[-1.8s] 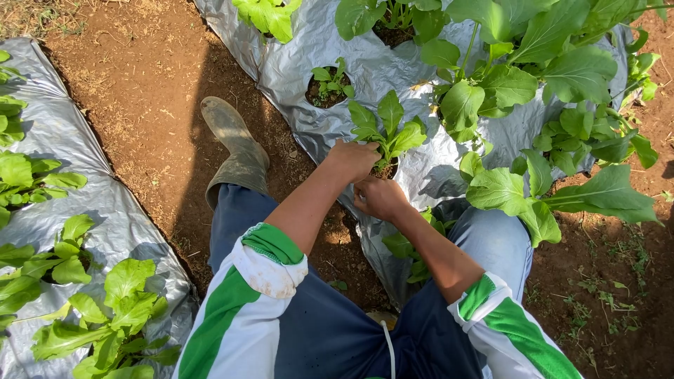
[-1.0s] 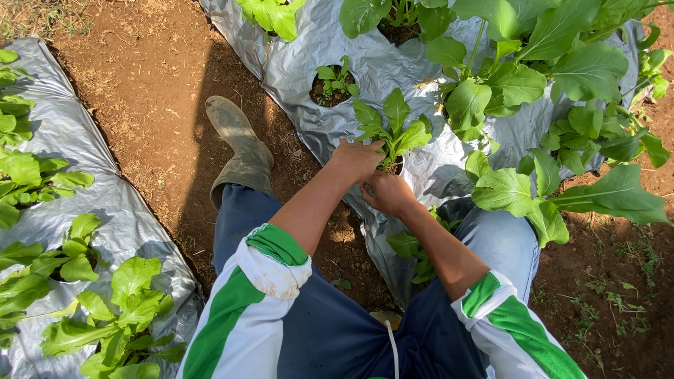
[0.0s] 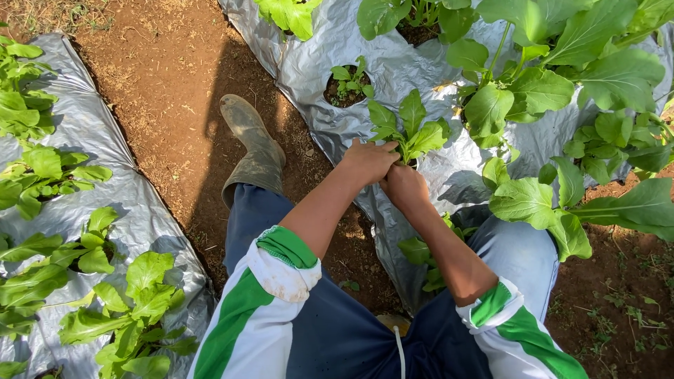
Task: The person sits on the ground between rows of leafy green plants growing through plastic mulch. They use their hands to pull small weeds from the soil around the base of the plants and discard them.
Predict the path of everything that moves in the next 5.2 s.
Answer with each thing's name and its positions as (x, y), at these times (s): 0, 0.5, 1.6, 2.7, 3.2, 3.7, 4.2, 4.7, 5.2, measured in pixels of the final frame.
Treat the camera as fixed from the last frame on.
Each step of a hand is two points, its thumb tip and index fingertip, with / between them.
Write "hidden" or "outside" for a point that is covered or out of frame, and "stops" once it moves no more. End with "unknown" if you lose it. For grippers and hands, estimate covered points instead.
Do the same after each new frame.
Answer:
small leafy green plant: (411, 128) (410, 128) (409, 127) (408, 129) (408, 130) (409, 129) (407, 128) (405, 150) (411, 149)
left hand: (379, 162)/(398, 159) (377, 166)/(397, 159) (376, 163)/(396, 156) (380, 167)/(395, 160) (379, 165)/(393, 159) (380, 164)/(396, 157) (382, 162)/(396, 158) (388, 139)/(383, 113) (404, 172)/(407, 154)
right hand: (381, 179)/(391, 182) (379, 177)/(385, 181) (404, 186)/(401, 186) (387, 187)/(389, 177) (397, 188)/(393, 183) (389, 184)/(391, 180) (387, 184)/(388, 183) (448, 169)/(446, 159) (430, 174)/(431, 141)

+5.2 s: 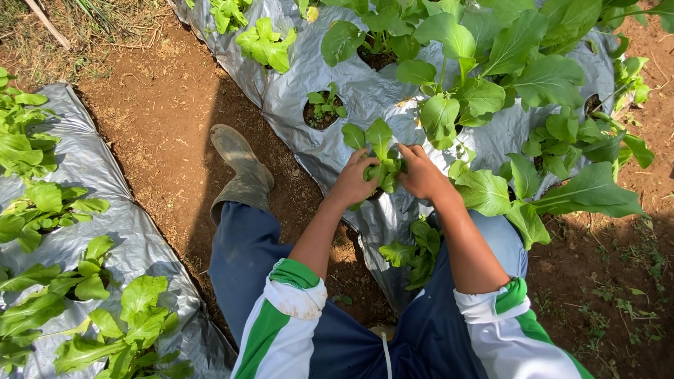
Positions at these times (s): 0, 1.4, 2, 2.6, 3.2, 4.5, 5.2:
small leafy green plant: (381, 156) (402, 211) (402, 215) (402, 215) (401, 216) (401, 216) (402, 226)
tiny weed sprig: hidden (361, 174) (361, 174) (359, 171) (359, 172) (344, 165) (316, 255)
left hand: (377, 177)/(379, 161) (394, 211)/(392, 196) (395, 214)/(392, 198) (397, 212)/(392, 198) (396, 218)/(393, 200) (395, 216)/(393, 199) (403, 222)/(403, 206)
right hand: (400, 177)/(398, 148) (400, 177)/(393, 178) (374, 161)/(376, 159) (372, 165)/(371, 162) (370, 168)/(374, 165) (347, 168)/(344, 161) (362, 180)/(367, 165)

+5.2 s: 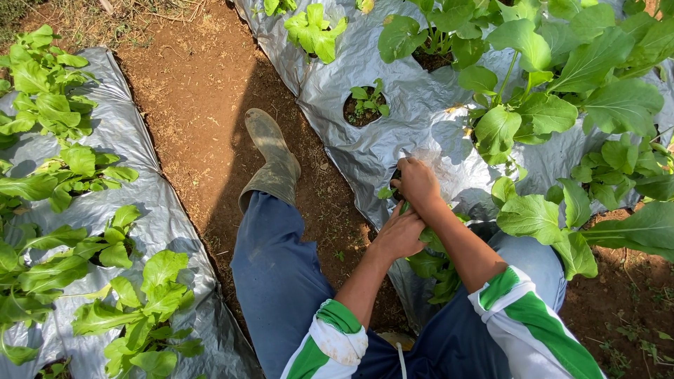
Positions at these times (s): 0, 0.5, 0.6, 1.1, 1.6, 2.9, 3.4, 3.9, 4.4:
small leafy green plant: (432, 238) (430, 239) (430, 240) (436, 232) (434, 238) (415, 215) (410, 171) (405, 151) (400, 152)
left hand: (434, 234)/(436, 218) (432, 235)/(432, 223) (433, 234)/(433, 221) (431, 239)/(435, 217) (437, 236)/(437, 221) (397, 257)/(413, 250) (404, 214)/(422, 209) (400, 190)/(412, 180) (399, 189)/(411, 182)
right hand: (394, 185)/(402, 170) (396, 178)/(401, 168) (396, 176)/(400, 168) (408, 159)/(401, 156) (395, 173)/(398, 170) (435, 205)/(425, 197) (452, 189)/(439, 182) (428, 186)/(428, 181) (431, 176)/(432, 178)

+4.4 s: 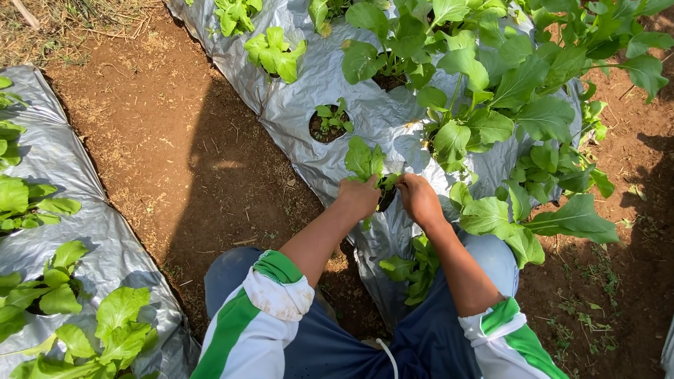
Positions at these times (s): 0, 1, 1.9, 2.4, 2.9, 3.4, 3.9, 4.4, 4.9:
small leafy green plant: (368, 164) (377, 163) (378, 162) (386, 165) (411, 182) stops
left hand: (368, 199)/(378, 191) (360, 194)/(370, 190) (361, 192)/(371, 185) (371, 192)/(385, 190) (408, 216)/(419, 205) (416, 211)/(415, 203) (429, 191)/(432, 187) (438, 171)/(455, 160) (437, 146)/(462, 129)
right hand: (397, 185)/(398, 186) (383, 201)/(383, 198) (372, 205)/(376, 203) (386, 225)/(404, 228) (523, 239)/(522, 246) (480, 291)/(486, 284) (456, 247)/(455, 250) (497, 216)/(491, 216) (428, 182)/(424, 182)

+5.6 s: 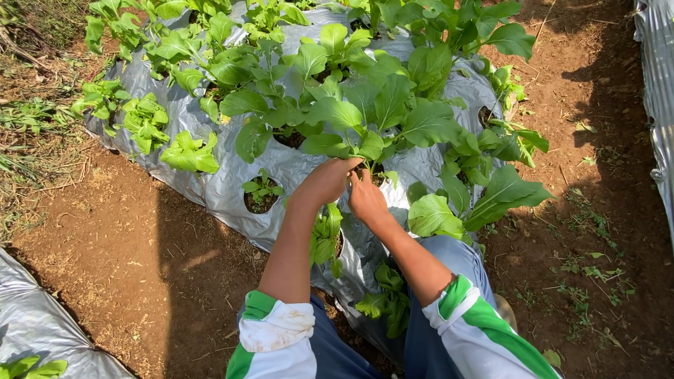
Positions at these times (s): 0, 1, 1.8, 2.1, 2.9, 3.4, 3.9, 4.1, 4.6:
bunch of thin-stemmed weeds: (389, 176) (385, 186) (387, 185) (386, 184) (397, 163) (394, 164) (403, 170) stops
right hand: (357, 193)/(351, 176) (355, 188)/(351, 182) (356, 191)/(350, 183) (345, 197)/(342, 180) (371, 183)/(371, 188) (365, 178)/(359, 177) (365, 181)/(364, 184) (363, 183)/(363, 182) (371, 191)/(368, 189)

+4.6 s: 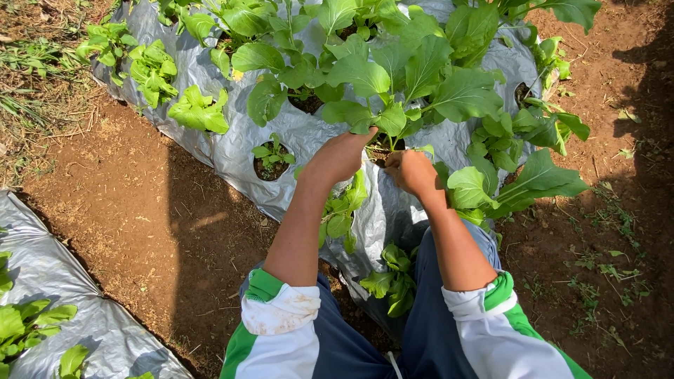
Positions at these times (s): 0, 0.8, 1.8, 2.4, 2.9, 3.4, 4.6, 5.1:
left hand: (352, 153)/(374, 131) (354, 157)/(384, 146) (379, 177)/(400, 155) (374, 164)/(396, 146) (377, 159)/(386, 156) (379, 161)/(394, 152) (378, 166)/(396, 154) (368, 182)/(375, 189)
right hand: (389, 170)/(387, 168) (410, 166)/(411, 165) (421, 138)/(414, 127) (411, 134)/(412, 133) (412, 142)/(411, 132) (406, 160)/(406, 152) (407, 146)/(411, 143) (413, 152)/(415, 147)

